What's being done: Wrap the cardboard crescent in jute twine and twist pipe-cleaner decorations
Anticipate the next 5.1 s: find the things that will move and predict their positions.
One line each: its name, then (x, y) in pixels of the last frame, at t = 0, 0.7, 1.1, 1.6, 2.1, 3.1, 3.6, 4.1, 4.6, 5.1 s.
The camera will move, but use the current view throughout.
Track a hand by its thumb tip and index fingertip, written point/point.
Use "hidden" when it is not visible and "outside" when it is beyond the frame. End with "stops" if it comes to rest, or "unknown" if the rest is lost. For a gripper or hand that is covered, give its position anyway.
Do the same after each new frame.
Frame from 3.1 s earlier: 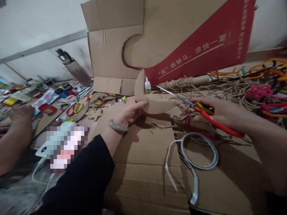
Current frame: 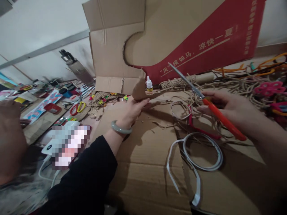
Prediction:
twine-covered cardboard crescent: (143, 96) (183, 133) (182, 134) (187, 122) (178, 110) (177, 106) (178, 109) (176, 109) (175, 113) (174, 115)
large scissors with red and yellow handles: (203, 99) (212, 90) (207, 91) (195, 104) (198, 112) (197, 113) (197, 113) (192, 110) (183, 105) (183, 105)
left hand: (151, 99)/(149, 95) (173, 126)/(183, 119) (172, 112)/(173, 100) (161, 110)/(161, 105) (153, 102)/(151, 99) (153, 100)/(151, 98) (155, 101)/(152, 100) (156, 101)/(154, 100) (159, 103)/(158, 100) (162, 105)/(158, 102)
right hand: (194, 108)/(195, 95) (187, 95)/(198, 88) (184, 101)/(193, 88) (187, 113)/(185, 97) (193, 122)/(189, 108) (192, 119)/(187, 110) (191, 121)/(193, 115) (195, 114)/(190, 104) (184, 111)/(185, 117) (184, 113)/(188, 123)

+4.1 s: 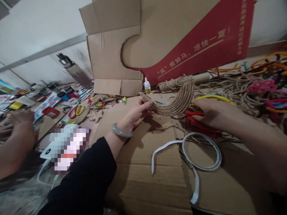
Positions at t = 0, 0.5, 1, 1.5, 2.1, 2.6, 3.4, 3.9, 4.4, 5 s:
twine-covered cardboard crescent: (174, 109) (173, 113) (172, 115) (170, 116) (167, 114) (164, 114) (159, 111) (157, 109) (158, 112) (156, 108)
large scissors with red and yellow handles: (189, 109) (179, 105) stops
left hand: (154, 102)/(153, 101) (157, 104)/(156, 101) (160, 105)/(156, 102) (158, 103)/(155, 103) (160, 106)/(155, 102) (160, 106)/(154, 102) (159, 105)/(156, 103) (157, 105)/(156, 103) (160, 106)/(157, 105) (156, 103)/(156, 102)
right hand: (193, 113)/(188, 104) (182, 111)/(182, 117) (182, 113)/(185, 122) (183, 111)/(182, 115) (182, 115)/(177, 116) (181, 117)/(173, 112) (182, 111)/(176, 107) (179, 110)/(173, 108) (177, 109)/(178, 116) (182, 111)/(176, 103)

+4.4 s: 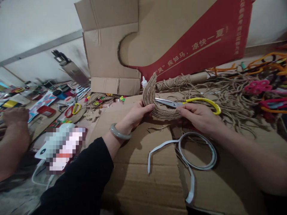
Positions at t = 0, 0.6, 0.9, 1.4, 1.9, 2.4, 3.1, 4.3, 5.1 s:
twine-covered cardboard crescent: (155, 111) (153, 107) (153, 108) (153, 108) (154, 108) (154, 110) (155, 108) (159, 117) (167, 96)
left hand: (157, 105)/(154, 104) (153, 102)/(153, 102) (154, 102)/(153, 101) (153, 102)/(153, 102) (155, 104)/(153, 101) (156, 105)/(154, 104) (159, 108)/(157, 106) (163, 118)/(163, 116) (159, 109)/(159, 107)
right hand: (174, 109)/(175, 115) (179, 110)/(173, 103) (178, 111)/(173, 105) (179, 109)/(173, 103) (180, 109)/(173, 109) (177, 110)/(174, 116) (176, 113)/(174, 119) (183, 103)/(185, 102) (191, 99)/(195, 97)

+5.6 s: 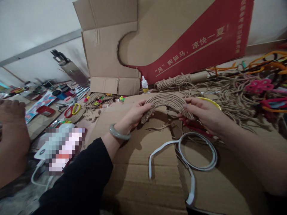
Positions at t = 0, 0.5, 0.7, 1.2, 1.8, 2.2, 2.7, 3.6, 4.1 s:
twine-covered cardboard crescent: (166, 99) (165, 100) (165, 100) (165, 100) (165, 103) (167, 107) (168, 107) (172, 100) (174, 95)
left hand: (155, 104)/(153, 105) (149, 99)/(153, 101) (150, 99)/(150, 104) (151, 99)/(152, 102) (155, 104)/(152, 106) (159, 106)/(155, 107) (158, 106)/(156, 108) (156, 103)/(155, 107) (156, 102)/(154, 108)
right hand: (179, 107)/(179, 105) (178, 110)/(179, 109) (178, 109)/(179, 109) (177, 111)/(179, 112) (176, 112)/(175, 113) (176, 113)/(173, 110) (177, 114)/(173, 110) (180, 107)/(177, 104) (183, 103)/(183, 99)

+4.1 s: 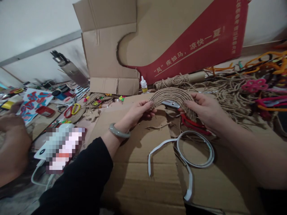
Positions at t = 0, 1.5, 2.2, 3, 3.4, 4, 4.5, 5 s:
twine-covered cardboard crescent: (172, 94) (176, 90) (174, 92) (175, 91) (176, 91) (174, 93) (170, 90) (172, 93)
left hand: (155, 102)/(153, 107) (157, 108)/(152, 111) (155, 107)/(152, 111) (153, 105)/(152, 108) (153, 104)/(151, 108) (155, 105)/(153, 109) (152, 101)/(149, 106) (155, 104)/(151, 108)
right hand: (181, 102)/(181, 99) (187, 98)/(188, 95) (186, 99)/(186, 96) (187, 99)/(187, 96) (187, 98)/(187, 95) (183, 101)/(183, 97) (180, 105)/(181, 105) (180, 104)/(182, 105)

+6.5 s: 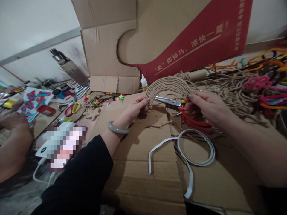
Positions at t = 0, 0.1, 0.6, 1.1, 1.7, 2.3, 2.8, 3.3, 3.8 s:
twine-covered cardboard crescent: (168, 84) (169, 83) (167, 83) (150, 79) (133, 81) (124, 81) (120, 83) stops
large scissors with red and yellow handles: (179, 103) (179, 103) (179, 103) (179, 103) (181, 104) (185, 97) (177, 104) stops
left hand: (151, 98)/(149, 103) (152, 100)/(150, 104) (156, 107)/(154, 108) (155, 107)/(152, 105) (151, 101)/(150, 102) (143, 96)/(143, 96) (139, 94)/(140, 94) stops
right hand: (185, 95)/(186, 102) (188, 94)/(188, 101) (193, 90)/(189, 97) (180, 100)/(181, 103) (187, 109)/(188, 103) (186, 107)/(183, 89) (177, 115)/(176, 101) (179, 112)/(174, 101) (178, 113)/(174, 101)

